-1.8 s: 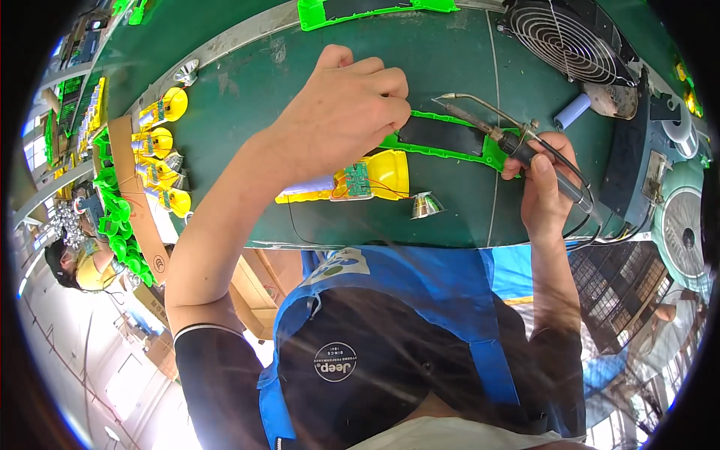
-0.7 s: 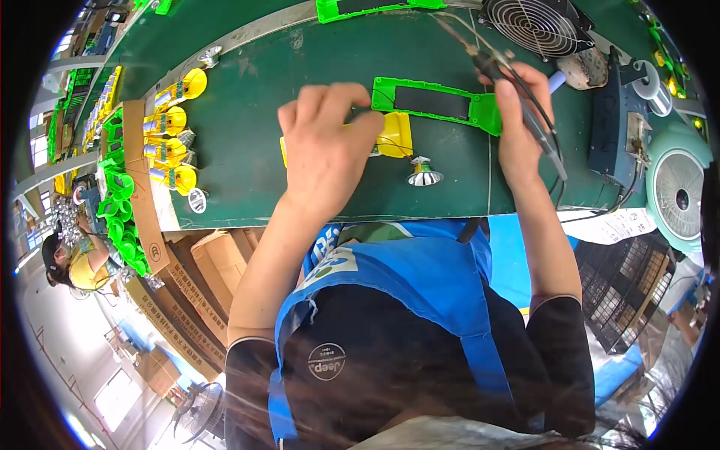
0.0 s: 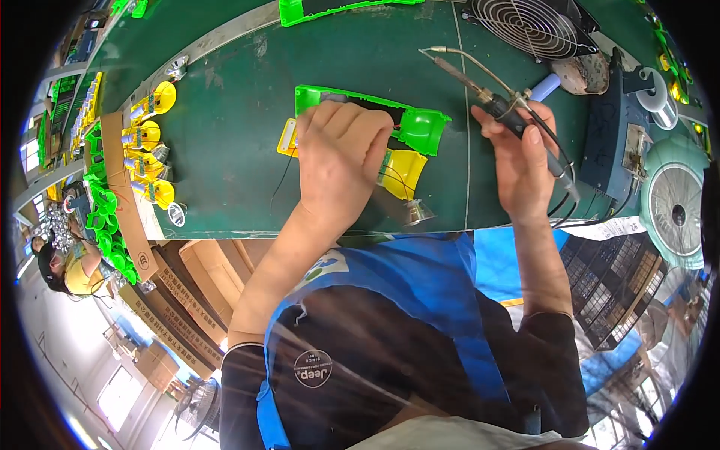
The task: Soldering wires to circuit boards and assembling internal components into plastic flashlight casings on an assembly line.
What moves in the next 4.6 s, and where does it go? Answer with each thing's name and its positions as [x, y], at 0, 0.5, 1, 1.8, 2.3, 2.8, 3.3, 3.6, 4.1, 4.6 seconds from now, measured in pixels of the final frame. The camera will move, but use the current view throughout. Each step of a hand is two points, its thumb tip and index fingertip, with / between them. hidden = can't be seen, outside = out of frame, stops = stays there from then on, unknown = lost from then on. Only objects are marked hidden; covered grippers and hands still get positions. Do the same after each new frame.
soldering iron with solder feed tube: [512, 119] [510, 125] [501, 125] [527, 121] [463, 123] [495, 107] [506, 91] [514, 126] [488, 136] [479, 151]
green flashlight casing half: [374, 116] [389, 114] [394, 114] [398, 116] [397, 114] [398, 116] [370, 106] stops
left hand: [382, 129]/[385, 126] [376, 111]/[376, 116] [374, 114]/[372, 120] [375, 115]/[375, 119] [372, 112]/[375, 117] [373, 113]/[373, 117] [291, 165]/[271, 145] [294, 173]/[297, 164] [345, 157]/[347, 157] [350, 154]/[352, 154]
right hand: [531, 131]/[515, 108] [499, 115]/[495, 109] [488, 118]/[487, 110] [536, 120]/[526, 105] [448, 138]/[464, 106] [496, 100]/[495, 86] [514, 93]/[511, 74] [529, 141]/[524, 115] [500, 127]/[485, 116] [468, 142]/[467, 134]

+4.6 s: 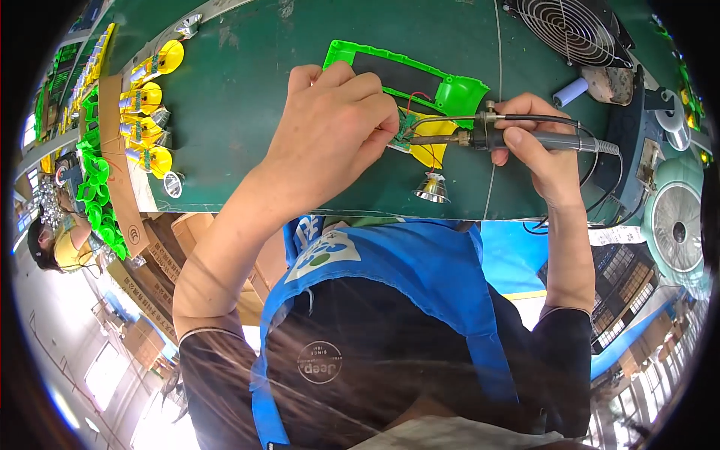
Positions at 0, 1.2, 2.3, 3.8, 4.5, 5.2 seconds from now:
soldering iron with solder feed tube: [512, 139] [514, 27] [495, 78] [607, 203] [509, 168] [535, 165]
green flashlight casing half: [405, 81] [412, 83] outside hidden hidden hidden
yellow flashlight half with circuit board: [399, 130] [379, 121] outside hidden hidden hidden
green flashlight casing half: outside outside [437, 46] [385, 15] stops
left hand: [376, 127]/[380, 126] [361, 67]/[363, 41] outside [399, 115]/[402, 101] [387, 106]/[385, 101] [388, 106]/[389, 100]
right hand: [503, 129]/[500, 121] [496, 24]/[508, 4] [470, 85]/[488, 58] [613, 228]/[620, 202] [499, 162]/[506, 150] [532, 167]/[542, 149]

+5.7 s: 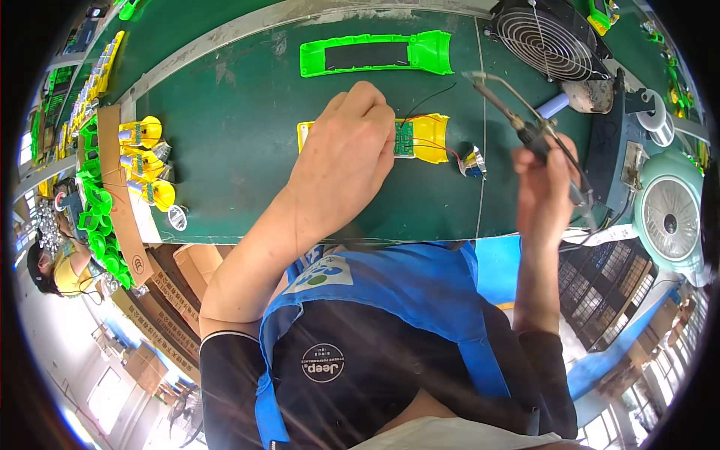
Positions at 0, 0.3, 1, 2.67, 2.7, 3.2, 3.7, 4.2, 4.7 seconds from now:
soldering iron with solder feed tube: [533, 139] [507, 86] [490, 130] [506, 134] [506, 134] [524, 132] [500, 115] [538, 144] [530, 146]
green flashlight casing half: [375, 54] [375, 54] [413, 104] [419, 112] [420, 112] [429, 110] [429, 132] stops
yellow flashlight half with circuit board: [391, 138] [392, 141] [353, 158] stops
short black wire: [431, 97] [431, 97] [351, 102] hidden hidden hidden hidden hidden hidden
left hand: [382, 136]/[380, 132] [376, 141]/[378, 135] [342, 115]/[341, 102] [360, 89]/[362, 88] [359, 89]/[361, 88] [374, 122]/[380, 109] [422, 136]/[425, 135] [412, 136]/[418, 132] [419, 134]/[422, 135]
right hand: [557, 151]/[545, 134] [497, 84]/[506, 59] [471, 137]/[487, 115] [512, 126]/[506, 117] [513, 127]/[507, 117] [532, 134]/[529, 119] [514, 116]/[504, 98] [534, 134]/[526, 128] [519, 139]/[517, 130]

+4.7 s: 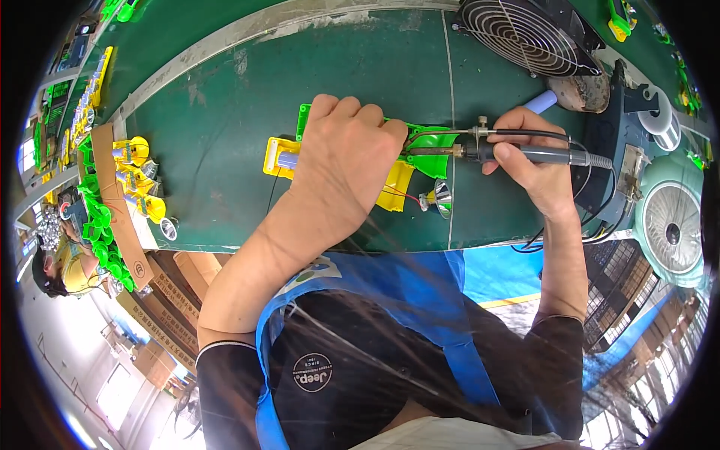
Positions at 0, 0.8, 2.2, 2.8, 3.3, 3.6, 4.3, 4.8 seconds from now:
soldering iron with solder feed tube: [506, 153] [517, 156] [492, 180] [474, 189] [494, 181] [518, 173] [537, 150] [525, 138]
green flashlight casing half: [394, 139] [394, 141] [368, 138] [368, 138] [368, 138] [368, 138] [325, 121] outside
yellow flashlight half with circuit board: [360, 175] [360, 175] [357, 179] [355, 183] [355, 183] [356, 181] [354, 147] outside
left hand: [381, 145]/[384, 146] [378, 151]/[383, 142] [341, 190]/[342, 188] [342, 183]/[343, 184] [342, 183]/[342, 186] [340, 183]/[345, 182] [296, 159]/[295, 136] [98, 133]/[89, 105]
right hand: [492, 147]/[493, 135] [529, 158]/[525, 143] [495, 174]/[487, 158] [458, 182]/[459, 170] [504, 179]/[491, 163] [538, 178]/[519, 152] [558, 166]/[542, 153] [550, 137]/[536, 114]

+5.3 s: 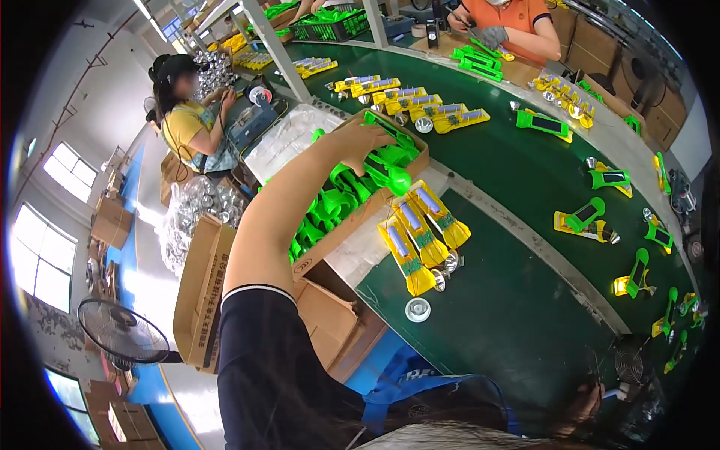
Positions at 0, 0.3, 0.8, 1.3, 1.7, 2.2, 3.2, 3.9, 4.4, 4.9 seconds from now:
soldering iron with solder feed tube: [594, 395] [594, 391] [589, 392] [596, 411] [604, 409] [586, 382] [605, 408] [565, 419] stops
bunch of green casing halves: [385, 155] [381, 152] [416, 158] [579, 310] [572, 316] stops
green flashlight casing half: hidden hidden hidden [572, 346] [558, 383] [566, 361] stops
yellow flashlight half with circuit board: [461, 119] [461, 119] [461, 119] [461, 119] [461, 119] [477, 125] [535, 365] [547, 377] stops
left hand: [353, 173]/[390, 144] [362, 176]/[381, 141] [413, 183]/[426, 143] [556, 344]/[595, 310] [534, 385]/[567, 369] [466, 137]/[459, 108] [520, 393]/[530, 347] [542, 378]/[549, 373] stops
right hand: [595, 386]/[590, 382] [595, 387]/[597, 379] [593, 393]/[593, 384] [602, 418]/[600, 408] [605, 422]/[608, 408] [587, 395]/[590, 380] [597, 423]/[608, 415] [568, 418]/[570, 413] stops

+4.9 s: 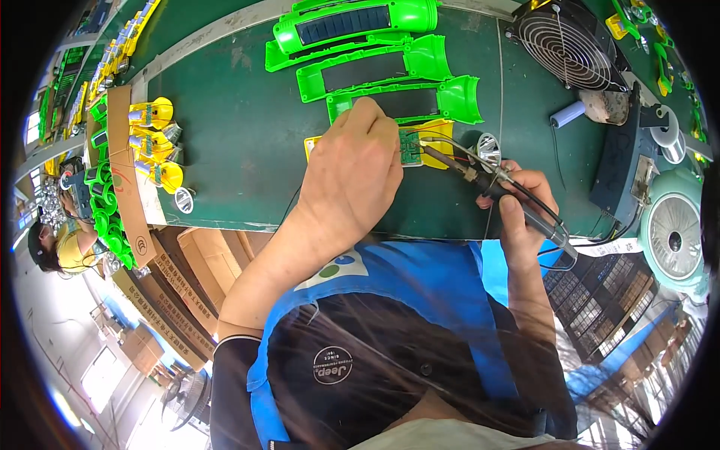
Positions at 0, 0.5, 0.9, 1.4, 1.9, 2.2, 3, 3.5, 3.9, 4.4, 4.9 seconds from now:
soldering iron with solder feed tube: [501, 196] [526, 169] [521, 131] [472, 100] [460, 122] [489, 145] [486, 148] [504, 147] [528, 155] [543, 150] [513, 133]
green flashlight casing half: [403, 102] [403, 102] [403, 102] [398, 106] [403, 114] [416, 129] [419, 135] [425, 134] [428, 134] [432, 134] [422, 143]
yellow flashlight half with circuit board: [396, 146] [398, 147] [370, 167] [358, 170] stops
left hand: [389, 149]/[386, 144] [388, 148]/[386, 144] [364, 169]/[370, 161] [411, 162]/[421, 153] [373, 127]/[371, 119] [360, 135]/[362, 132] [364, 120]/[370, 117] [364, 119]/[366, 117] [362, 118]/[363, 117] [377, 154]/[384, 143] [410, 155]/[418, 151]
right hand: [501, 196]/[505, 179] [529, 183]/[542, 162] [506, 145]/[532, 117] [435, 85]/[453, 59] [444, 118]/[451, 98] [473, 154]/[490, 132] [480, 136]/[480, 132] [510, 139]/[504, 132] [538, 156]/[531, 140] [553, 160]/[550, 139] [532, 147]/[523, 124]

